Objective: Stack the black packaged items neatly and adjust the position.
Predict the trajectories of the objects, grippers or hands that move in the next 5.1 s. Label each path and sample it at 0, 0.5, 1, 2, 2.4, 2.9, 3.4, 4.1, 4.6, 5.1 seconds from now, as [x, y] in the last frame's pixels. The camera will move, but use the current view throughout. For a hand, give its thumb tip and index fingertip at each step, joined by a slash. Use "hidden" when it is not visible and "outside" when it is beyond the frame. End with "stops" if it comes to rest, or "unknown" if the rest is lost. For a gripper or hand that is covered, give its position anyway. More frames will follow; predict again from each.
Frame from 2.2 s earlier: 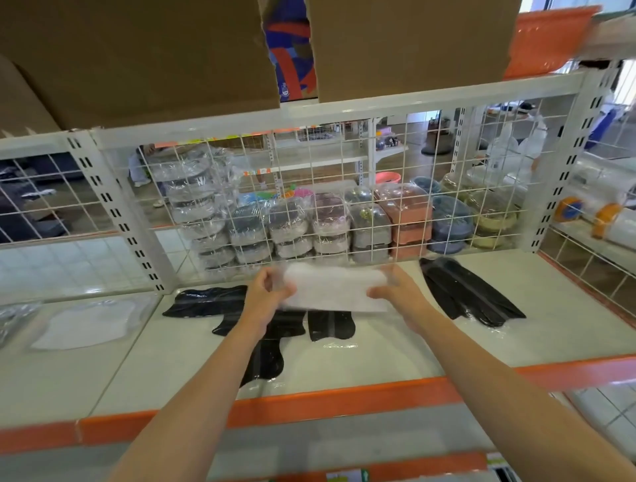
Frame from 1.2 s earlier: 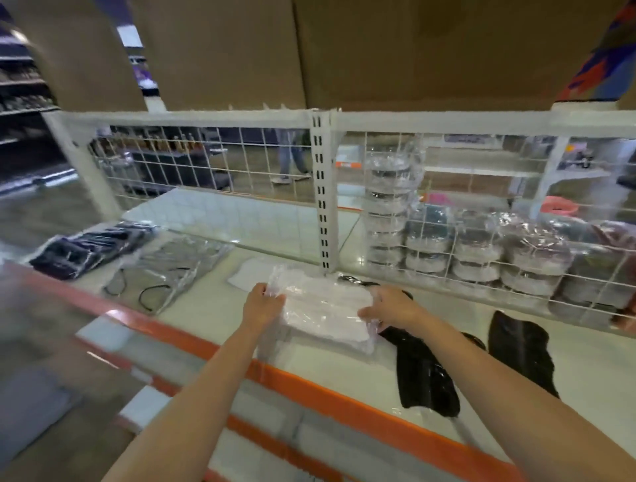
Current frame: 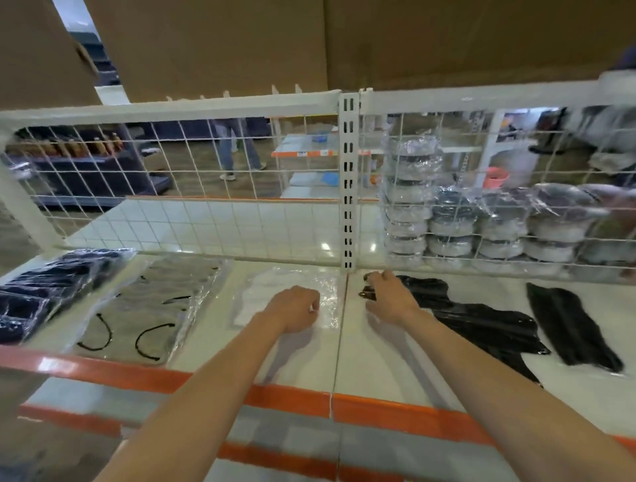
black mask in clear wrapper: [415, 290] [415, 290] [415, 290] [415, 290] [415, 290] hidden hidden [419, 291] [474, 277] [603, 294]
black mask in clear wrapper: [492, 326] [492, 326] [511, 332] [432, 278] [437, 256] hidden hidden hidden hidden hidden
black mask in clear wrapper: [515, 364] [515, 364] [515, 364] [515, 364] [515, 364] [515, 347] [521, 283] [370, 268] [426, 285] hidden
black mask in clear wrapper: [573, 326] [573, 326] [572, 297] [532, 310] [485, 272] [446, 273] [451, 278] hidden hidden hidden
left hand: [315, 306]/[316, 305] [452, 315]/[453, 313] [525, 306]/[518, 307] [436, 266]/[454, 269] [488, 248]/[490, 261] [436, 267]/[437, 261] [427, 253]/[442, 265] [358, 269]/[359, 258] [407, 264]/[412, 270] [608, 302]/[602, 284]
right hand: [368, 302]/[368, 278] [533, 334]/[551, 316] [572, 316]/[578, 317] [562, 317]/[556, 318] [502, 272]/[492, 283] [494, 348]/[508, 319] [516, 277]/[518, 280] [441, 320]/[434, 295] [491, 292]/[499, 302] outside

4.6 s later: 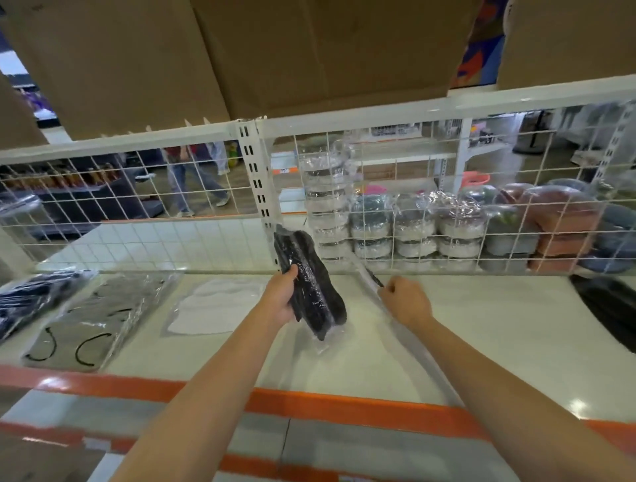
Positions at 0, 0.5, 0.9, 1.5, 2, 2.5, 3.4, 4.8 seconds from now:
black mask in clear wrapper: [370, 275] [477, 283] [546, 297] hidden hidden hidden hidden hidden
black mask in clear wrapper: [611, 306] [611, 306] outside [520, 270] [498, 260] [490, 273] hidden hidden
black mask in clear wrapper: [620, 322] [620, 322] [620, 322] [620, 322] [620, 322] [613, 317] [493, 265] hidden
black mask in clear wrapper: hidden hidden hidden outside outside outside outside [576, 261]
left hand: [301, 266]/[312, 271] [476, 289]/[475, 274] [538, 298]/[539, 282] [519, 258]/[534, 268] [522, 271]/[524, 260] [510, 279]/[502, 268] [515, 279]/[523, 267] [494, 265]/[492, 257]
right hand: [385, 287]/[389, 296] [535, 319]/[531, 307] outside [580, 270]/[573, 277] [568, 287]/[567, 273] [626, 346]/[635, 336] [564, 302]/[555, 286] [520, 283]/[534, 251]

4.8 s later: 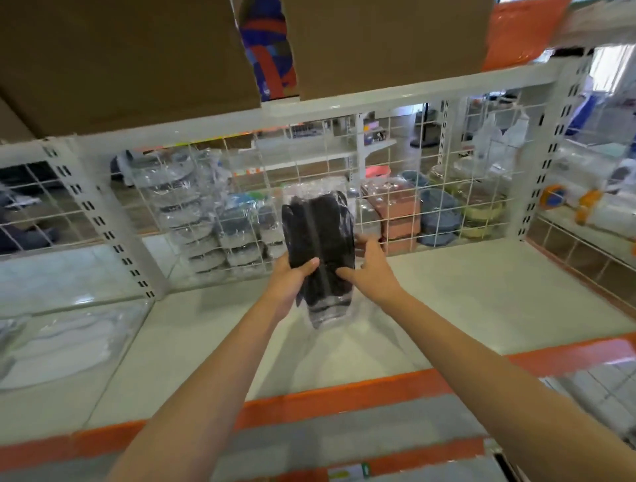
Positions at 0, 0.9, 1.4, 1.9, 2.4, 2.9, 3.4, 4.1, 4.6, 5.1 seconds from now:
black mask in clear wrapper: [320, 250] [291, 267] [294, 306] [87, 369] outside outside outside outside outside outside
left hand: [317, 257]/[317, 251] [270, 252]/[262, 245] [262, 311]/[251, 305] [55, 365]/[33, 374] outside outside outside outside outside outside
right hand: [338, 270]/[351, 240] [337, 284]/[340, 271] [326, 299]/[332, 292] [146, 348]/[164, 320] outside outside outside outside outside outside

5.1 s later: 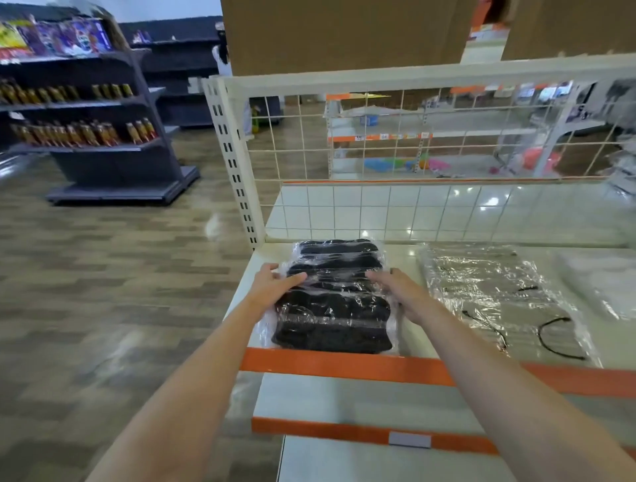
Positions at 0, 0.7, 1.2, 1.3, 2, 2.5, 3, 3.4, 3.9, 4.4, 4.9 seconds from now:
black mask in clear wrapper: [333, 322] [330, 323] [334, 318] [335, 309] hidden hidden hidden hidden hidden hidden hidden
pile of wrapped black masks: [336, 280] [329, 293] [333, 290] [333, 286] [337, 286] [337, 283] [336, 286] [333, 288] [339, 286] [340, 283] [343, 265]
left hand: [308, 277]/[280, 268] [296, 304]/[284, 275] [298, 321]/[274, 274] [300, 309]/[278, 264] [295, 316]/[297, 283] [305, 298]/[285, 252] [279, 253]/[299, 260] [281, 256]/[308, 261] [286, 246]/[299, 251] [312, 302]/[296, 267] [326, 253]/[297, 257]
right hand: [363, 271]/[379, 269] [367, 327]/[385, 294] [363, 328]/[378, 302] [362, 318]/[378, 284] [375, 320]/[397, 263] [383, 315]/[386, 266] [379, 316]/[377, 269] [374, 315]/[374, 264] [374, 306]/[381, 263] [371, 308]/[382, 283] [364, 277]/[380, 280]

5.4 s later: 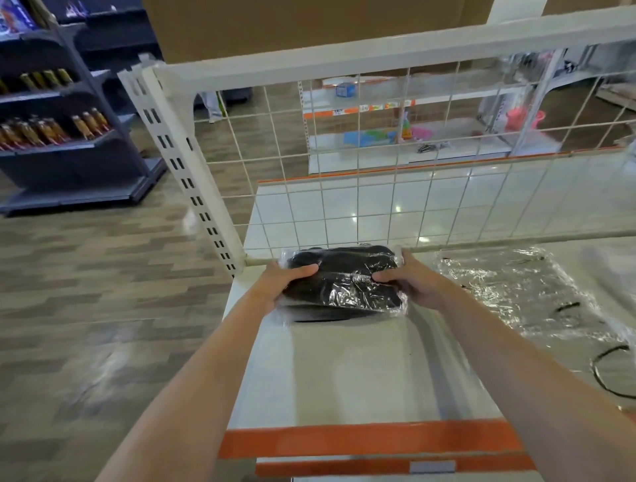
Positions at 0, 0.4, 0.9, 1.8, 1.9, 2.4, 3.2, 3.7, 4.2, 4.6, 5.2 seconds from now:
pile of wrapped black masks: [343, 283] [345, 299] [339, 337] [344, 332] [342, 333] [340, 328] [338, 334] [338, 326] [335, 320] [326, 310] [324, 322]
left hand: [321, 273]/[309, 272] [324, 305]/[302, 267] [284, 315]/[276, 287] [302, 264]/[286, 239] [328, 283]/[313, 248] [398, 303]/[386, 263] [322, 311]/[311, 277] [295, 334]/[267, 263] [301, 361]/[267, 285] [265, 253]/[279, 255] [261, 256]/[287, 268]
right hand: [374, 285]/[390, 245] [383, 317]/[375, 280] [390, 367]/[391, 286] [388, 364]/[379, 294] [387, 364]/[378, 292] [383, 360]/[375, 291] [379, 350]/[373, 300] [377, 344]/[372, 295] [372, 343]/[363, 291] [375, 340]/[356, 289] [373, 337]/[358, 290]

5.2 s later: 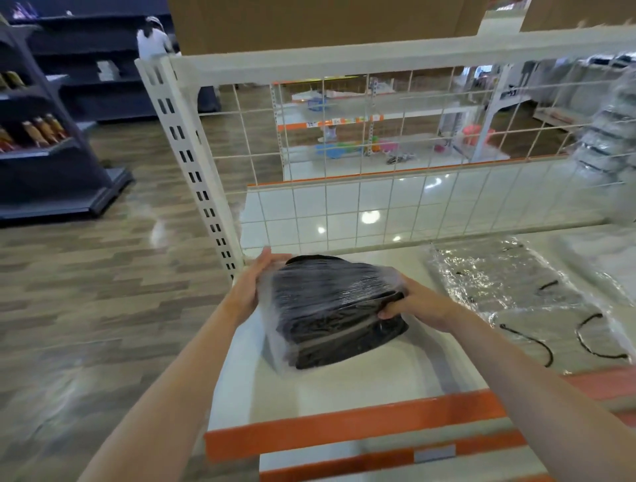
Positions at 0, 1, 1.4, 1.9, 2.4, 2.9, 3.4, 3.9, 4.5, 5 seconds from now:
pile of wrapped black masks: [336, 311] [330, 319] [335, 299] [346, 328] [338, 316] [335, 318] [336, 308] [331, 303] [335, 308] [336, 307]
left hand: [272, 248]/[294, 262] [306, 375]/[251, 292] [308, 341]/[260, 270] [318, 346]/[285, 294] [310, 346]/[268, 291] [302, 351]/[261, 288] [299, 341]/[286, 300] [304, 353]/[270, 293] [309, 348]/[276, 284] [309, 342]/[275, 285]
right hand: [384, 322]/[366, 280] [380, 323]/[350, 281] [384, 331]/[366, 263] [376, 329]/[381, 280] [377, 342]/[374, 281] [376, 342]/[368, 277] [378, 338]/[368, 275] [374, 332]/[367, 276] [384, 332]/[367, 274] [386, 325]/[370, 268]

